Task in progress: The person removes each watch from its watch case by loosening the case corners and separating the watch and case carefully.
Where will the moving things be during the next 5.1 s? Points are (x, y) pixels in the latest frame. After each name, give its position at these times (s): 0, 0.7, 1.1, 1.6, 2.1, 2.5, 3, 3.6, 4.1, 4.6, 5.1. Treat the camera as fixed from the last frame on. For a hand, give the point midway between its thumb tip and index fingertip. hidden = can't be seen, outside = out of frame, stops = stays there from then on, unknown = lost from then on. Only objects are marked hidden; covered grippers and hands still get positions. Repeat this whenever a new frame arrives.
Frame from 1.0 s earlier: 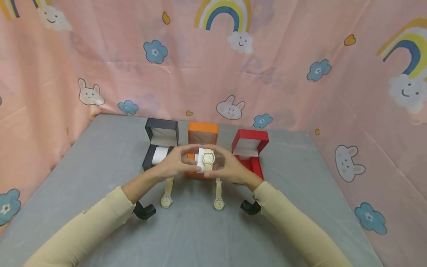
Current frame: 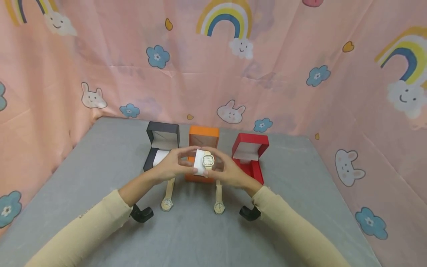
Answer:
cream square-faced watch: (208, 161) (210, 159) (211, 161) (212, 159) (215, 157) (219, 161) (226, 164) (237, 171) (247, 176) (253, 179) (256, 182)
white watch cushion: (201, 163) (200, 162) (200, 162) (200, 162) (199, 161) (199, 162) (202, 164) (206, 167) (210, 169) (217, 172) (220, 174)
left hand: (205, 158) (205, 157) (205, 158) (204, 157) (202, 156) (202, 158) (205, 160) (208, 162) (214, 165) (220, 168) (223, 171)
right hand: (208, 161) (212, 155) (212, 154) (215, 153) (218, 152) (222, 155) (228, 159) (239, 165) (250, 171) (256, 174) (259, 177)

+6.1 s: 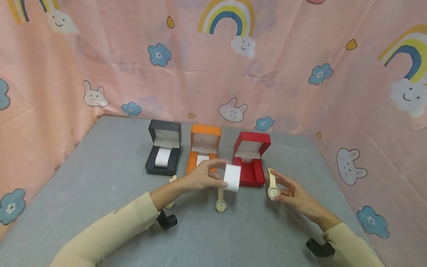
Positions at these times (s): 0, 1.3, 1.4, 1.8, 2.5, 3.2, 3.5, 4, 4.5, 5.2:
cream square-faced watch: (273, 188) (277, 206) stops
white watch cushion: (232, 177) (239, 183) (238, 183) (238, 182) (238, 181) (239, 181) (241, 179) (242, 176) (244, 172) (248, 166)
left hand: (235, 173) (241, 178) (241, 178) (240, 177) (240, 176) (241, 175) (243, 175) (245, 172) (247, 167) (250, 164)
right hand: (276, 183) (280, 200) (280, 201) (279, 203) (280, 203) (283, 194) (283, 189) (280, 184) (279, 179) (277, 174)

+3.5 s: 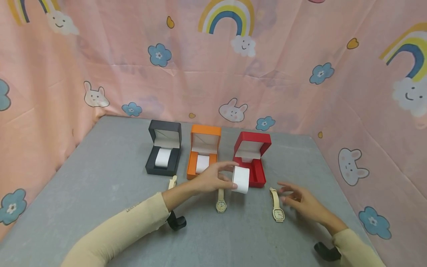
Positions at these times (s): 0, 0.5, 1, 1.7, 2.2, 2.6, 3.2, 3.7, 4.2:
white watch cushion: (241, 179) (243, 176) (244, 172) (248, 166) (248, 167) (250, 167) (252, 168) stops
left hand: (243, 175) (245, 172) (247, 168) (250, 164) (251, 164) (253, 163) (255, 165) stops
right hand: (283, 190) (281, 185) (279, 179) (277, 174) (276, 173) stops

